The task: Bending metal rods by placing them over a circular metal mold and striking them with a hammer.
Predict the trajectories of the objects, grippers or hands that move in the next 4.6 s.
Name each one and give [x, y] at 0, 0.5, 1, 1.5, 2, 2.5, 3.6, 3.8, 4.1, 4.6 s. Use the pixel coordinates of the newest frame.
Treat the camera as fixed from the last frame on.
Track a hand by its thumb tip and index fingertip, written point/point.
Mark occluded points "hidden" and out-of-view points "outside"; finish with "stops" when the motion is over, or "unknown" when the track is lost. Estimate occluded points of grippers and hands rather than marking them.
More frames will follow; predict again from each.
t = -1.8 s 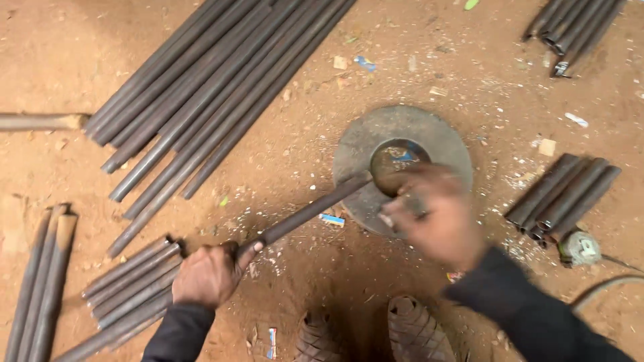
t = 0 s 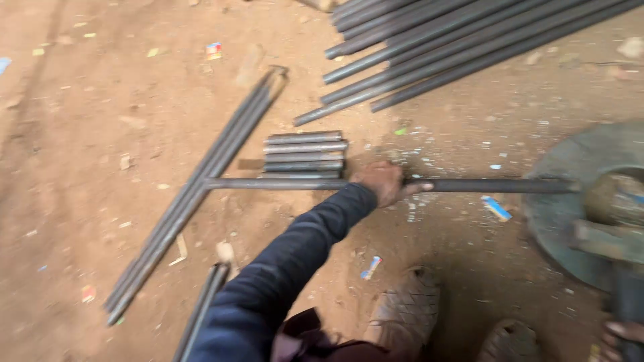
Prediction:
sledgehammer with short black handle: hidden outside outside outside outside outside outside [635, 319] [635, 321] [598, 298]
long dark metal pipe: [387, 185] [363, 174] [361, 173] [364, 172] [366, 165] [357, 166] [365, 195] [356, 195] [350, 178] [344, 166]
left hand: [426, 188]/[386, 190] [420, 190]/[380, 187] [431, 186]/[383, 181] [427, 188]/[381, 185] [423, 175]/[388, 179] [424, 177]/[379, 179] [408, 202]/[390, 184] [398, 193]/[386, 185] [401, 178]/[374, 176] [415, 175]/[376, 169]

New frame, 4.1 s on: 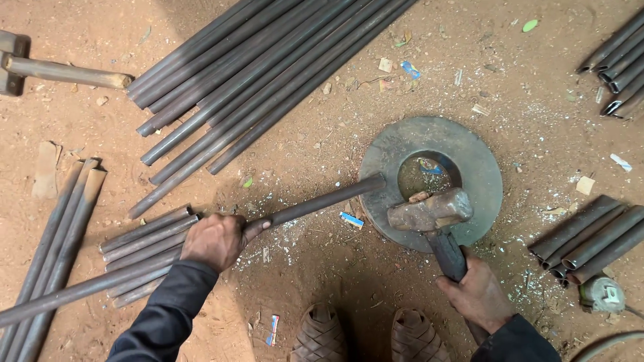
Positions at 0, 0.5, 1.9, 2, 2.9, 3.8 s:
sledgehammer with short black handle: [446, 251] [435, 240] [612, 134] [591, 142] [426, 199] [462, 253]
long dark metal pipe: [206, 247] [186, 243] [207, 247] [207, 246] [197, 251] [214, 262]
left hand: [253, 224]/[233, 232] [253, 220]/[226, 227] [255, 228]/[234, 237] [250, 226]/[238, 232] [254, 237]/[223, 250] [254, 254]/[250, 233]
right hand: [435, 279]/[446, 261] [430, 270]/[442, 258] [526, 195]/[542, 162] [505, 193]/[517, 169] [422, 233]/[422, 209] [454, 279]/[458, 277]

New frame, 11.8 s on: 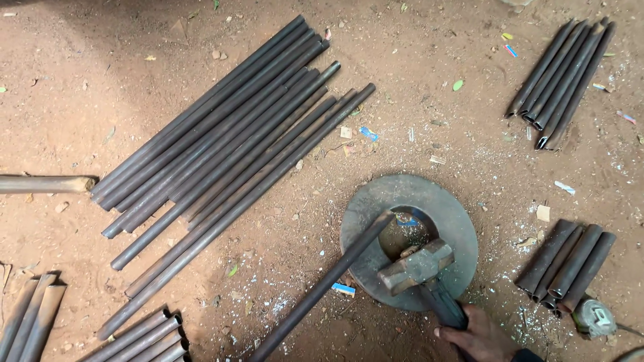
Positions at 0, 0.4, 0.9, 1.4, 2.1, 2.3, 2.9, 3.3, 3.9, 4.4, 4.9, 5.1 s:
sledgehammer with short black handle: [439, 300] [441, 308] [441, 308] [440, 305] [441, 308] [443, 305] [430, 283] [425, 301] [532, 207] [448, 188] [403, 273] [424, 238]
long dark metal pipe: [264, 350] [272, 339] outside outside outside outside outside outside outside outside outside outside
left hand: [268, 346]/[260, 339] [284, 326]/[283, 322] outside/[271, 355] outside [271, 357]/outside [257, 348]/[253, 353] outside outside [248, 358]/outside [255, 355]/outside outside outside
right hand: [439, 333]/[448, 329] [439, 339]/[456, 345] [438, 338]/[454, 341] [436, 335]/[448, 337] [437, 337]/[448, 339] [441, 335]/[450, 334] [443, 312]/[443, 321] [428, 336]/[426, 331] [517, 183]/[510, 193] [449, 239]/[446, 220] [427, 295]/[423, 269] [435, 284]/[432, 263]

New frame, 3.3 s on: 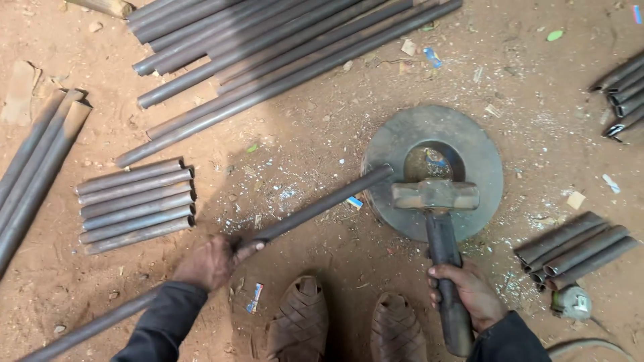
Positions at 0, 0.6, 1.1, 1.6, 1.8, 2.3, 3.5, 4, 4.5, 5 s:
sledgehammer with short black handle: [442, 239] outside [550, 129] [434, 206] [479, 177] [558, 164] [602, 142] [424, 202] [509, 173] [477, 167]
long dark metal pipe: [211, 262] [201, 250] [199, 255] [191, 256] [206, 248] [209, 252] [195, 261] [198, 264] stops
left hand: [250, 247]/[235, 243] [253, 233]/[232, 241] [260, 233]/[232, 240] [250, 240]/[225, 243] [254, 239]/[232, 240] [254, 245]/[230, 247] [239, 250]/[222, 240] [247, 250]/[228, 250] [240, 253]/[219, 261] [245, 251]/[222, 250]
right hand: [432, 270]/[429, 265] outside [518, 188]/[523, 167] [453, 236]/[459, 210] [473, 228]/[479, 207] [504, 198]/[503, 190] [544, 206]/[556, 171] [425, 238]/[425, 217] [474, 228]/[485, 199] [462, 220]/[463, 194]

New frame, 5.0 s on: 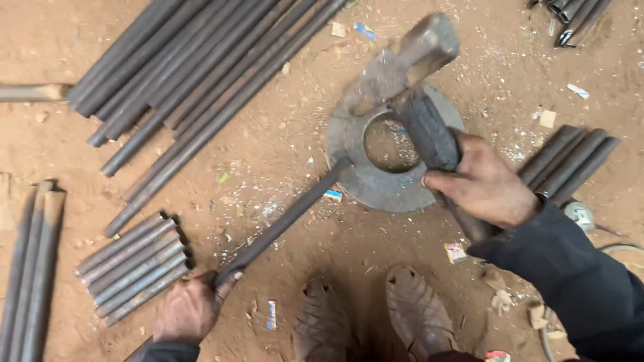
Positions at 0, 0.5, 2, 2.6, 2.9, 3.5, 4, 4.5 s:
sledgehammer with short black handle: [425, 126] [420, 198] [436, 200] [436, 200] [426, 205] [405, 195] [401, 184] [396, 173]
long dark metal pipe: [191, 305] [185, 311] [251, 265] [199, 284] [201, 271] [204, 266] [219, 239] [208, 249]
left hand: [235, 275]/[216, 280] [227, 287]/[210, 292] [279, 307]/[257, 287] [236, 253]/[219, 265] [241, 246]/[218, 252] [233, 250]/[209, 259] [234, 229]/[219, 252] [228, 232]/[210, 254]
right hand: [421, 183]/[417, 157] [420, 230]/[421, 225] [315, 234]/[311, 212] [422, 170]/[438, 139] [424, 224]/[430, 226] [416, 215]/[419, 221] unknown

